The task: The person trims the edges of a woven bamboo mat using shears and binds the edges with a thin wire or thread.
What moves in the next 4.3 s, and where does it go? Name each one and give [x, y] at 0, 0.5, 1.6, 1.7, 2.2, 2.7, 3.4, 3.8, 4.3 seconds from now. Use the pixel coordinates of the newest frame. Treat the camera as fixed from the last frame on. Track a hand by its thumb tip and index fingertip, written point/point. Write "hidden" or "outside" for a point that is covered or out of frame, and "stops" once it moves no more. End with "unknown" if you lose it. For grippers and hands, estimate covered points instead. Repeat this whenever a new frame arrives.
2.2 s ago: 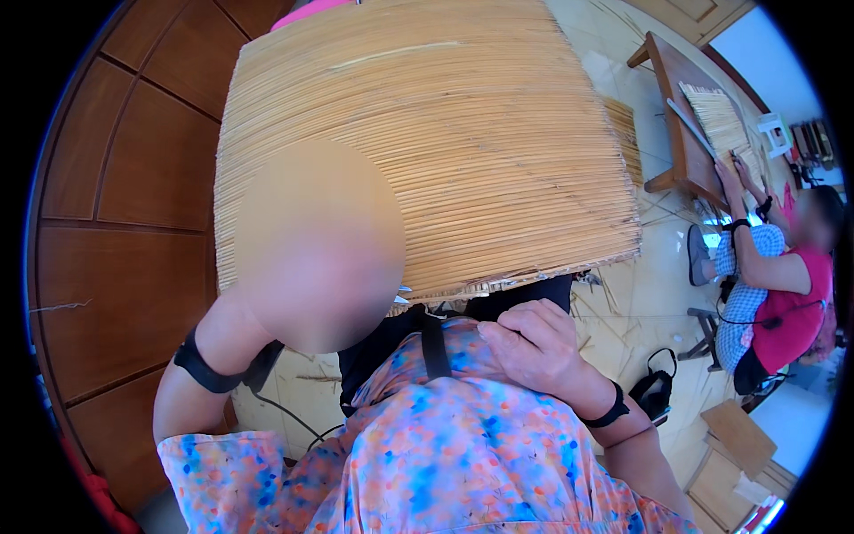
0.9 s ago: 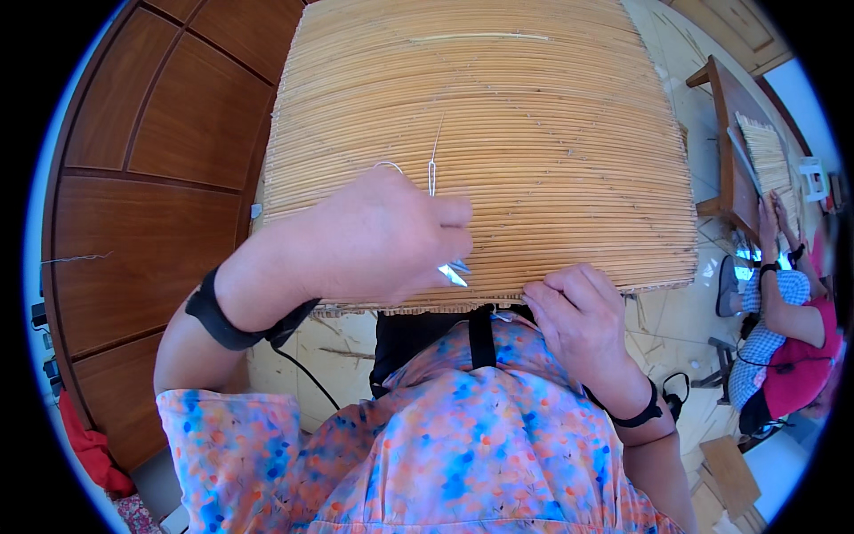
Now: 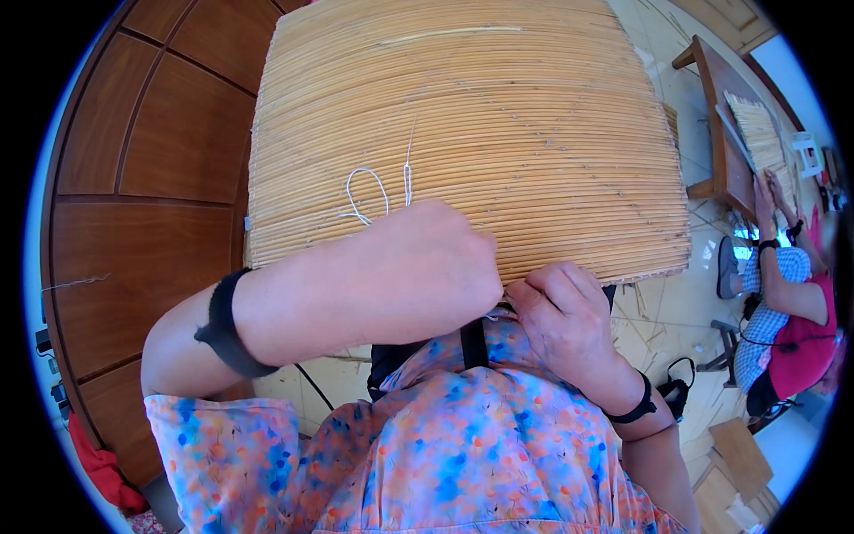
large woven bamboo mat: [460, 138] [470, 133] [470, 128] [477, 125] [481, 124] [473, 127] [438, 139] [434, 133] [425, 137]
small yellow-handled thread snips: [459, 284] [460, 275] hidden hidden [455, 288] [461, 288] [425, 244] [289, 252] [224, 303]
left hand: [456, 296]/[448, 285] [445, 285]/[444, 264] [453, 284]/[447, 269] [450, 287]/[444, 270] [444, 297]/[439, 276] [440, 298]/[433, 277] [401, 256]/[392, 234] [303, 269]/[293, 242] [238, 295]/[245, 292]
right hand: [525, 313]/[519, 291] [526, 307]/[520, 290] [542, 316]/[541, 300] [550, 309]/[548, 292] [556, 297]/[553, 282] [538, 298]/[541, 293] [538, 288]/[543, 285] stops

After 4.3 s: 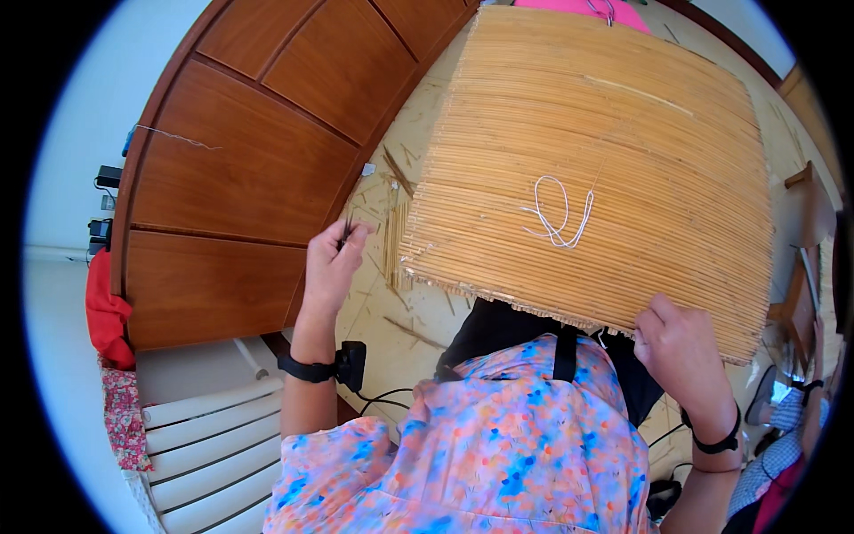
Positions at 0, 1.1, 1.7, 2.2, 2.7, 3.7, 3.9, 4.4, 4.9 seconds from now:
large woven bamboo mat: [603, 174] [635, 182] [636, 182] [637, 183] [637, 180] [634, 181] [631, 179] [613, 178] [609, 179]
small yellow-handled thread snips: [346, 234] [367, 224] [369, 224] [369, 229] [367, 227] [388, 250] [396, 256] [413, 276] [413, 300]
left hand: [365, 233]/[371, 233] [380, 241]/[393, 219] [384, 239]/[394, 223] [387, 239]/[395, 223] [383, 243]/[393, 221] [409, 265]/[422, 242] [416, 271]/[426, 248] [422, 280]/[439, 272] [421, 304]/[447, 301]
right hand: [645, 336]/[651, 335] [662, 337]/[637, 346] [661, 330]/[651, 333] [671, 326]/[655, 334] [662, 326]/[652, 330] [644, 326]/[636, 331] [644, 324]/[636, 328] [655, 329]/[652, 325] [658, 331]/[656, 325]

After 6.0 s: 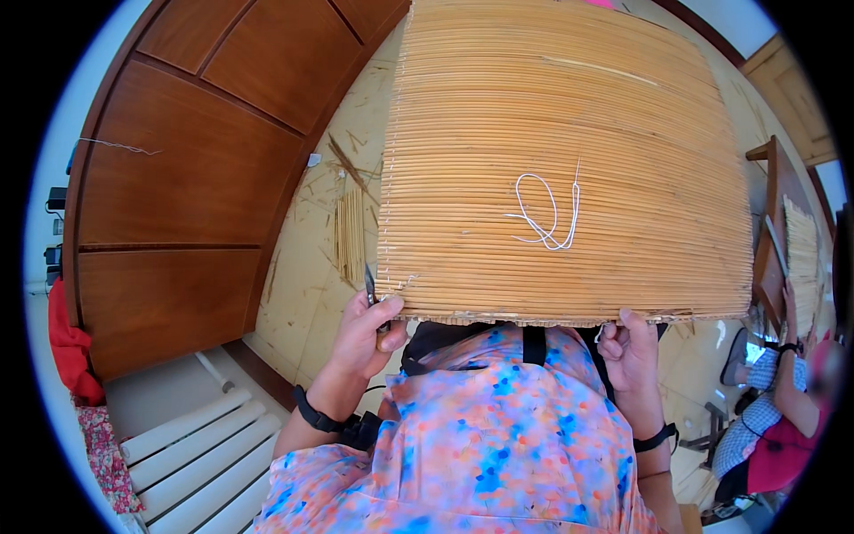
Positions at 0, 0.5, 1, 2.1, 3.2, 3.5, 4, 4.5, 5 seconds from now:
large woven bamboo mat: [571, 160] [582, 161] [589, 165] [580, 160] [588, 124] [571, 129] [576, 129] [559, 124] [587, 127]
small yellow-handled thread snips: [372, 294] [366, 291] [370, 304] [380, 326] [431, 344] hidden hidden hidden hidden
left hand: [396, 299]/[405, 290] [397, 298]/[402, 289] [401, 307]/[406, 288] [411, 314]/[415, 290] [451, 313]/[459, 298] [423, 322]/[429, 305] [414, 312]/[425, 318] [410, 313]/[423, 321] [410, 316]/[421, 325]
right hand: [625, 306]/[621, 301] [617, 310]/[612, 303] [605, 309]/[605, 307] [608, 310]/[610, 302] [651, 248]/[654, 249] [618, 252]/[614, 248] [610, 257]/[601, 244] [690, 261]/[674, 259] [704, 224]/[691, 221]

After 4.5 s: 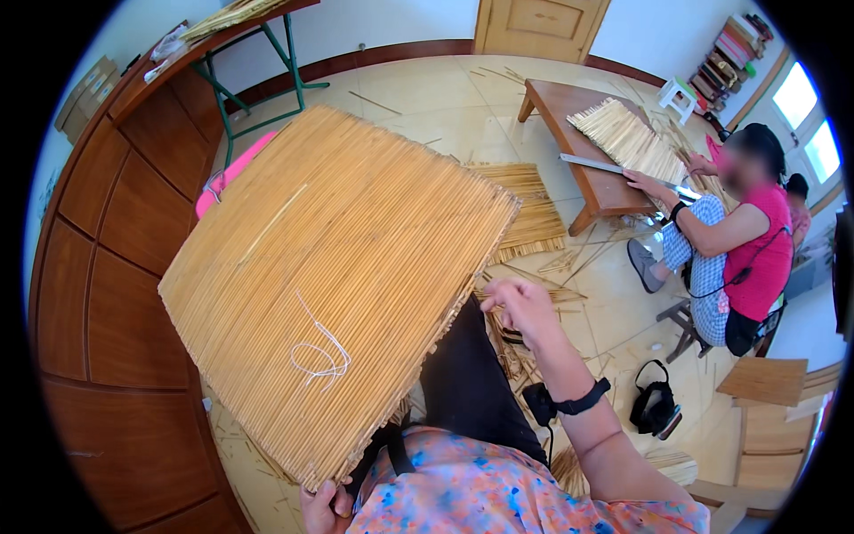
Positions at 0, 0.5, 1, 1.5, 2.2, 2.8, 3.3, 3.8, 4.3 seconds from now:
large woven bamboo mat: [328, 272] [331, 271] [331, 272] [332, 270] [334, 268] [300, 274] [289, 294] stops
small yellow-handled thread snips: hidden hidden hidden hidden hidden [367, 497] [371, 474] [371, 468] [278, 471]
left hand: [328, 476]/[342, 476] [326, 478]/[341, 479] [329, 485]/[329, 474] [331, 483]/[334, 474] [336, 481]/[338, 470] [355, 460]/[350, 448] [362, 436]/[361, 422] [372, 435]/[370, 427] [301, 466]/[295, 449]
right hand: [488, 285]/[479, 292] [478, 246]/[469, 253] [480, 245]/[475, 251] [477, 252]/[473, 258] [475, 257]/[476, 251] [453, 211]/[459, 213] [448, 369]/[439, 365] [374, 418]/[379, 421] [372, 419]/[377, 424]

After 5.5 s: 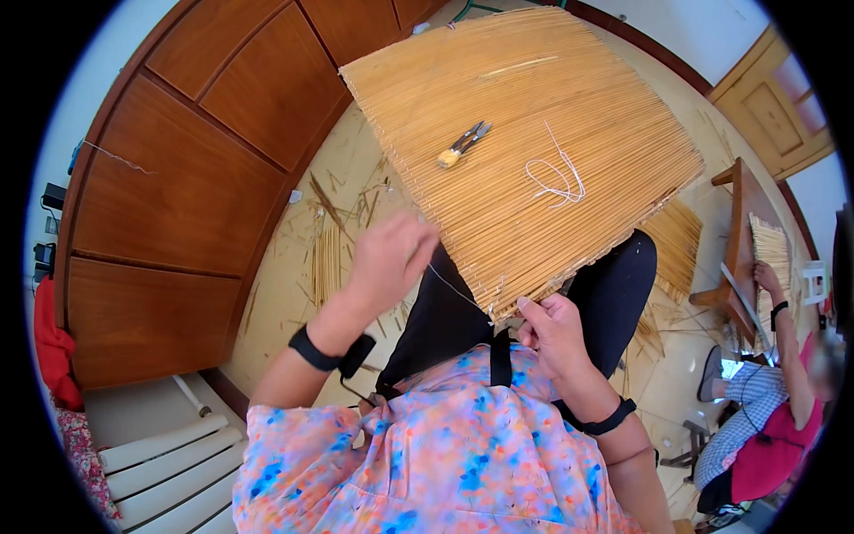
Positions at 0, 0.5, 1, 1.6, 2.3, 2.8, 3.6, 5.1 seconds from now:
large woven bamboo mat: [523, 144] [524, 145] [519, 142] [535, 135] [538, 133] [524, 131] [545, 130] [517, 122]
black and red pruning shears: [601, 342] [601, 342] [601, 342] [601, 342] [601, 342] [601, 342] [589, 348] [515, 345]
left hand: [433, 246]/[433, 234] [431, 339]/[429, 335] [428, 360]/[431, 353] [341, 359]/[337, 361] [350, 226]/[371, 223] [387, 214]/[410, 214] [352, 227]/[392, 241] [457, 409]/[488, 387]
right hand: [519, 298]/[517, 308] [525, 294]/[522, 305] [532, 287]/[524, 299] [554, 290]/[546, 297] [482, 279]/[473, 292] [483, 301]/[470, 301] [587, 356]/[595, 347] [456, 399]/[439, 382]

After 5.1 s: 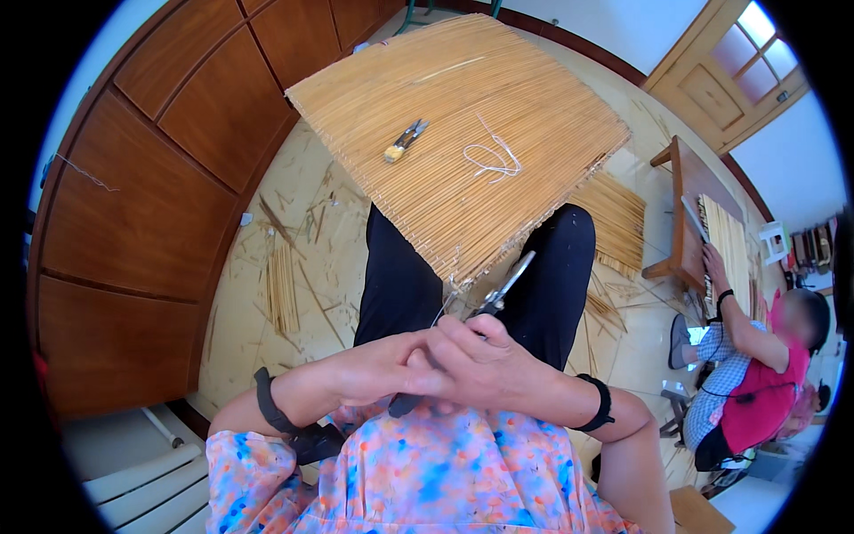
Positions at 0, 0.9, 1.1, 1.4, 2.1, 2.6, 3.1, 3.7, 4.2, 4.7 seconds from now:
black and red pruning shears: [483, 312] [447, 298] [443, 293] [456, 311] [438, 326] [435, 313] [426, 326] [451, 300] [459, 311] [426, 332]
left hand: [439, 381]/[464, 362] [404, 384]/[454, 350] [411, 382]/[452, 348] [431, 393]/[469, 354] [433, 375]/[437, 345] [426, 347]/[441, 339] [389, 379]/[438, 367] [453, 356]/[451, 320] [447, 348]/[452, 301] [413, 394]/[434, 331]
right hand: [436, 376]/[418, 359] [458, 322]/[446, 306] [474, 305]/[451, 293] [473, 301]/[447, 300] [452, 322]/[429, 316] [464, 325]/[442, 307] [445, 356]/[446, 326] [474, 303]/[457, 298] [480, 307]/[459, 289] [456, 337]/[446, 319]

